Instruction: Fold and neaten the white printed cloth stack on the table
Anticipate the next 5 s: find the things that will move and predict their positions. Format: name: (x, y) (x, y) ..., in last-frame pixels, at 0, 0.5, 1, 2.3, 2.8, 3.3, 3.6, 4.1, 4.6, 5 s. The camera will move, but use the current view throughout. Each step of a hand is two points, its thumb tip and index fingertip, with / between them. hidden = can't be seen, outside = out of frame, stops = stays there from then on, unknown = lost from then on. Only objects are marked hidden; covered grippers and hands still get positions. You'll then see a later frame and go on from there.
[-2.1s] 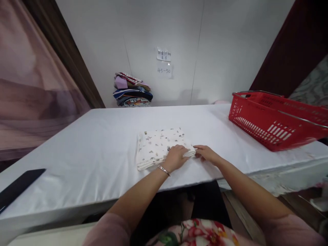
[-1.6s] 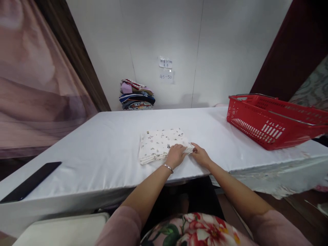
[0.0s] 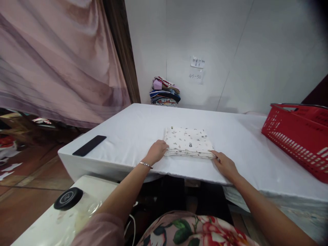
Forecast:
left hand: (167, 149)/(169, 150) (166, 147)/(166, 150) (163, 149)/(167, 150) (166, 151)/(165, 153) (165, 151)/(164, 153) (165, 151)/(164, 152) (165, 151)/(164, 151) (166, 156)/(168, 151) (170, 158)/(173, 155) (171, 158)/(174, 156)
right hand: (215, 159)/(211, 151) (216, 159)/(211, 151) (216, 160)/(211, 151) (216, 159)/(211, 151) (216, 159)/(211, 151) (216, 159)/(211, 151) (216, 159)/(211, 151) (216, 158)/(211, 152) (222, 158)/(215, 152) (177, 140)/(173, 132)

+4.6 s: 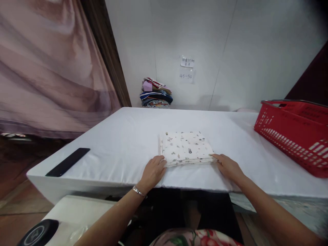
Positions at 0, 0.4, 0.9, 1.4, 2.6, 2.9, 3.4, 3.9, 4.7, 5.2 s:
folded white printed cloth stack: (186, 148) (186, 147) (187, 148) (184, 147) (183, 150) (184, 150) (185, 150) (185, 149) (188, 146) (195, 140)
left hand: (165, 168)/(167, 164) (166, 168)/(169, 165) (169, 168)/(168, 167) (171, 158)/(168, 163) (174, 141)/(168, 135) (171, 141)/(167, 135) (172, 139)/(166, 135) (168, 140)/(162, 143) (170, 133)/(164, 136) (178, 135)/(174, 136)
right hand: (220, 162)/(212, 155) (171, 147)/(166, 139) (159, 149)/(159, 142) (171, 134)/(168, 133) (177, 136)/(178, 130) (171, 140)/(171, 136) (203, 138)/(205, 135) unknown

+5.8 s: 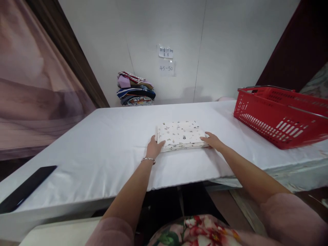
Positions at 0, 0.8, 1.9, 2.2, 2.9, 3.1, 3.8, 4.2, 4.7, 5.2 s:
left hand: (165, 141)/(155, 135) (175, 145)/(176, 144) stops
right hand: (201, 138)/(205, 133) (203, 143)/(201, 142) (201, 143)/(198, 142) (200, 142)/(198, 144) (203, 144)/(199, 146) (202, 145)/(199, 146) (197, 144)/(194, 144) (194, 144)/(192, 145) (197, 146)/(193, 145) (210, 143)/(206, 141)

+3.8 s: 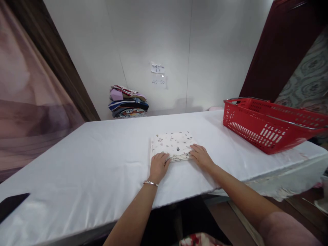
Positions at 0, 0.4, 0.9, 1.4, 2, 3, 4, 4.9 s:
left hand: (170, 160)/(170, 156) (170, 160)/(170, 156) (170, 160)/(171, 157) (170, 160)/(171, 158) (170, 160)/(171, 158) (170, 161)/(171, 158) (162, 163)/(162, 161) (158, 163)/(160, 161)
right hand: (192, 156)/(189, 155) (189, 155)/(187, 157) (192, 158)/(188, 156) (205, 153)/(200, 151) (203, 148)/(204, 153) (202, 154)/(201, 154) (199, 157)/(194, 154) (179, 158)/(176, 158)

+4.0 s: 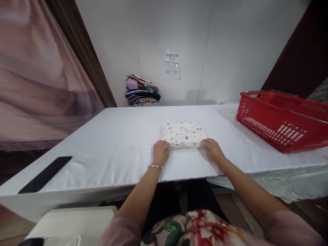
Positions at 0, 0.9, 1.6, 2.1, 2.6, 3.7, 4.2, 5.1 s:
left hand: (170, 147)/(171, 145) (167, 147)/(169, 146) (165, 145)/(165, 149) (165, 150)/(168, 148) (163, 149)/(167, 147) (171, 140)/(169, 136) (170, 141)/(169, 137) (173, 136)/(169, 131)
right hand: (206, 146)/(201, 143) (186, 145)/(183, 145) (187, 146)/(184, 144) (187, 147)/(183, 144) (187, 147)/(183, 146) (186, 148)/(183, 147) (195, 138)/(196, 133) (187, 129)/(189, 124)

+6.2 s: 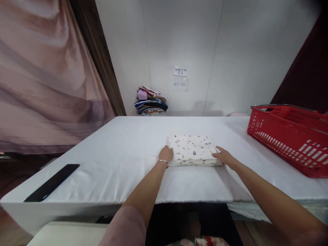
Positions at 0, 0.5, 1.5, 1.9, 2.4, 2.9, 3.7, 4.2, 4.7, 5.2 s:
left hand: (171, 149)/(169, 150) (180, 144)/(176, 139) (178, 146)/(175, 141) (178, 146)/(175, 141) (175, 144)/(170, 140) (176, 155)/(168, 151) (178, 158)/(171, 154) (179, 145)/(176, 140) (169, 150)/(170, 150) (172, 166)/(173, 168)
right hand: (213, 154)/(216, 147) (203, 149)/(203, 140) (188, 143)/(189, 139) (201, 142)/(202, 138) (217, 153)/(217, 156) (215, 155)/(218, 161) (193, 169)/(190, 156) (191, 175)/(186, 162) (190, 173)/(186, 163) (177, 166)/(177, 168)

